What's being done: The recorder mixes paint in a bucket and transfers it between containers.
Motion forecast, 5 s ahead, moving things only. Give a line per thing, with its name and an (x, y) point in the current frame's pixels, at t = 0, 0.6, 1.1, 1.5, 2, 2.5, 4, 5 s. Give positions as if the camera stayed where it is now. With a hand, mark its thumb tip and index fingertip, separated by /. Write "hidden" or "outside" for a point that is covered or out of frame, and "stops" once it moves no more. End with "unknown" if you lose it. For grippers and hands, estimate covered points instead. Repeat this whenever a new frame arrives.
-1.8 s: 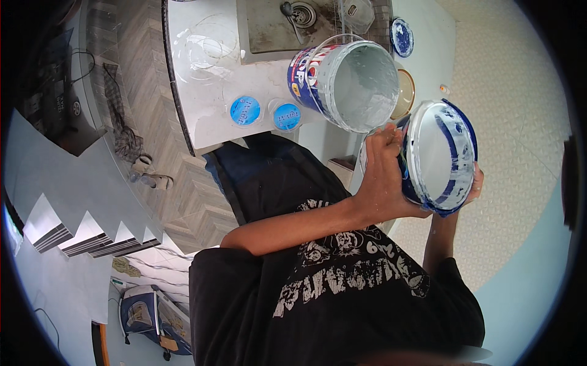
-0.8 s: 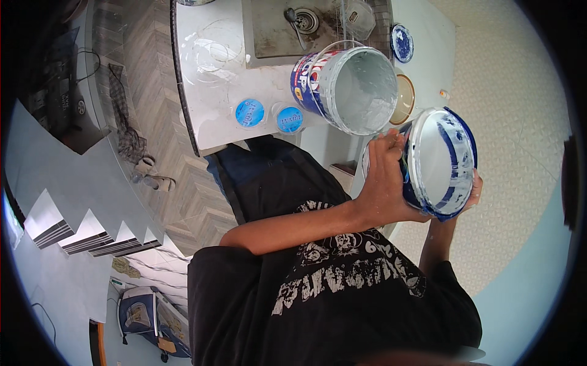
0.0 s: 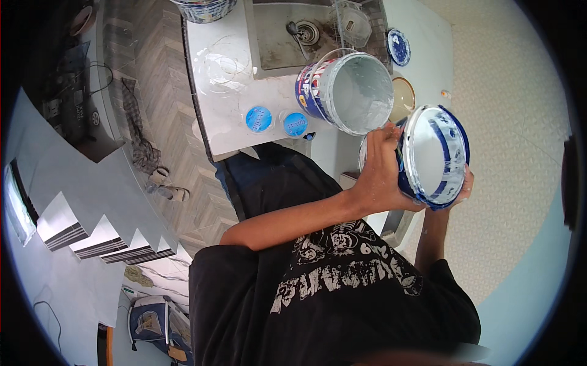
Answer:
blue bucket of white paint: (430, 156) (433, 157) (443, 163) (458, 162) (322, 47) (224, 60) (208, 55) (222, 53)
blue bucket lid: (398, 48) (398, 48) (398, 48) (398, 48) (398, 48) (398, 48) (375, 41) (288, 37)
left hand: (422, 205)/(398, 126) (419, 205)/(403, 129) (424, 212)/(427, 135) (439, 217)/(459, 136) (312, 150)/outside (226, 107)/(194, 56) (214, 92)/(166, 73) (190, 94)/(174, 85)

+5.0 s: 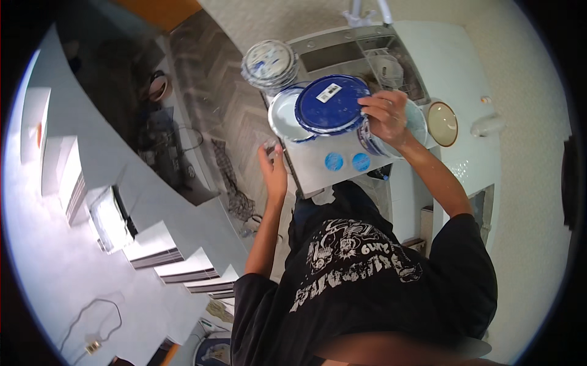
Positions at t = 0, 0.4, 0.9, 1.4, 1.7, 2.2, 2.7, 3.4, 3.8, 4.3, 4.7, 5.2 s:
blue bucket lid: (333, 104) (298, 97) (299, 108) (305, 106) (300, 108) (290, 111) (294, 115) stops
paint-coated metal spoon: hidden hidden hidden (124, 237) (124, 237) (124, 239) (232, 165) (393, 111) (390, 134) (381, 125) (393, 122) (392, 115)
left hand: (281, 150)/(268, 145) (260, 132)/(263, 129) (283, 121)/(272, 112) (189, 169)/(189, 164) (125, 217)/(138, 211) (128, 225)/(130, 219) (268, 189)/(279, 191) (388, 163)/(369, 125) (390, 161)/(368, 120) stops
right hand: (376, 108)/(374, 109) (327, 103)/(320, 103) (317, 125)/(310, 112) (298, 123)/(288, 106) (271, 140)/(261, 126) (264, 149)/(259, 137) (266, 185)/(261, 179) (392, 126)/(392, 125) (391, 135)/(390, 133) (382, 131)/(381, 128) (395, 136)/(395, 134) (395, 132)/(394, 129)

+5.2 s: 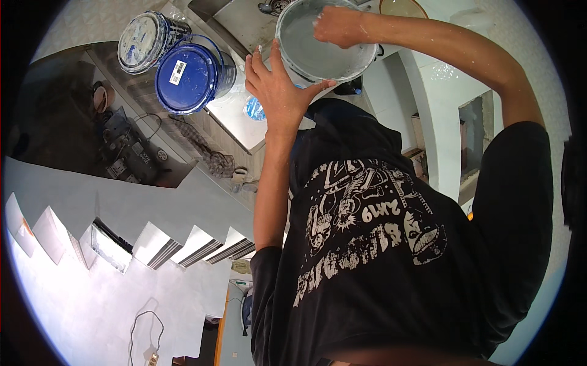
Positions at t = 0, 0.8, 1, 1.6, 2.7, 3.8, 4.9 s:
paint-coated metal spoon: (317, 24) (307, 21) (307, 46) (299, 35) (301, 24) (322, 20) (298, 46)
right hand: (335, 43)/(333, 40) (327, 33)/(323, 30) (331, 52)/(326, 50) (316, 43)/(310, 37) (327, 29)/(324, 27) (340, 36)/(338, 34) (322, 53)/(320, 52)

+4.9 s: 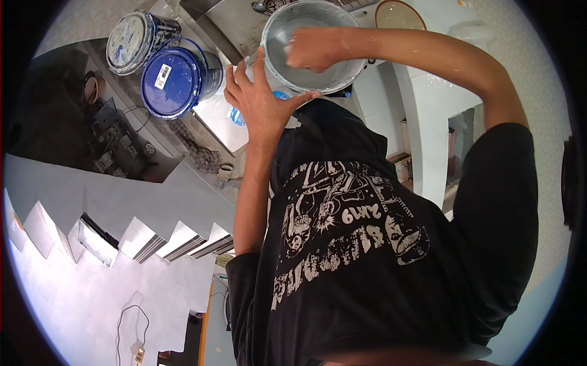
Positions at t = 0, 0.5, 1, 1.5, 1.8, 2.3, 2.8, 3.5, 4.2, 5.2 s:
paint-coated metal spoon: (287, 51) (307, 38) (303, 42) (315, 67) (285, 45) (295, 57) (321, 39) (298, 53) (316, 37) (308, 48)
right hand: (313, 59)/(310, 57) (320, 39)/(323, 36) (319, 45)/(318, 43) (327, 57)/(326, 56) (305, 54)/(303, 52) (315, 68)/(315, 67) (337, 52)/(332, 51) (319, 61)/(318, 60) (330, 36)/(329, 33) (313, 45)/(318, 43)

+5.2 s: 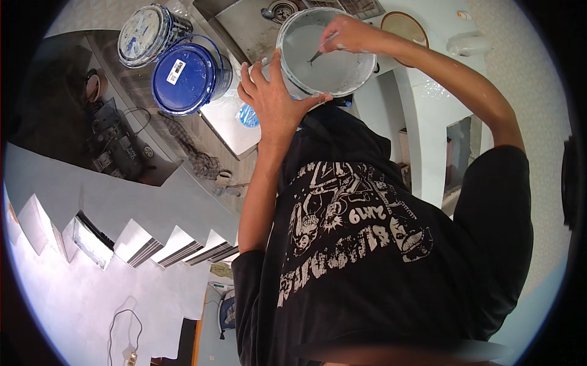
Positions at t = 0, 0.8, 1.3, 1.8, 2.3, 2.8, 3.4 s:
paint-coated metal spoon: (317, 55) (418, 20) (462, 18) (322, 51) (303, 48) (309, 69) (325, 30)
right hand: (323, 52)/(327, 51) (459, 48)/(453, 35) (492, 54)/(493, 41) (330, 45)/(330, 44) (322, 55)/(318, 51) (325, 64)/(322, 61) (334, 49)/(333, 45)

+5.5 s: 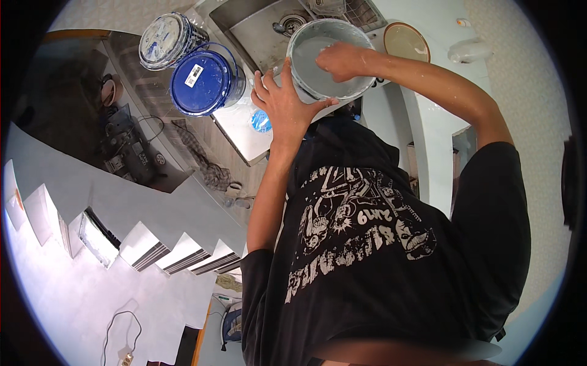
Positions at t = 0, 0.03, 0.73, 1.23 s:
paint-coated metal spoon: (323, 66) (321, 69) (311, 51) (312, 56)

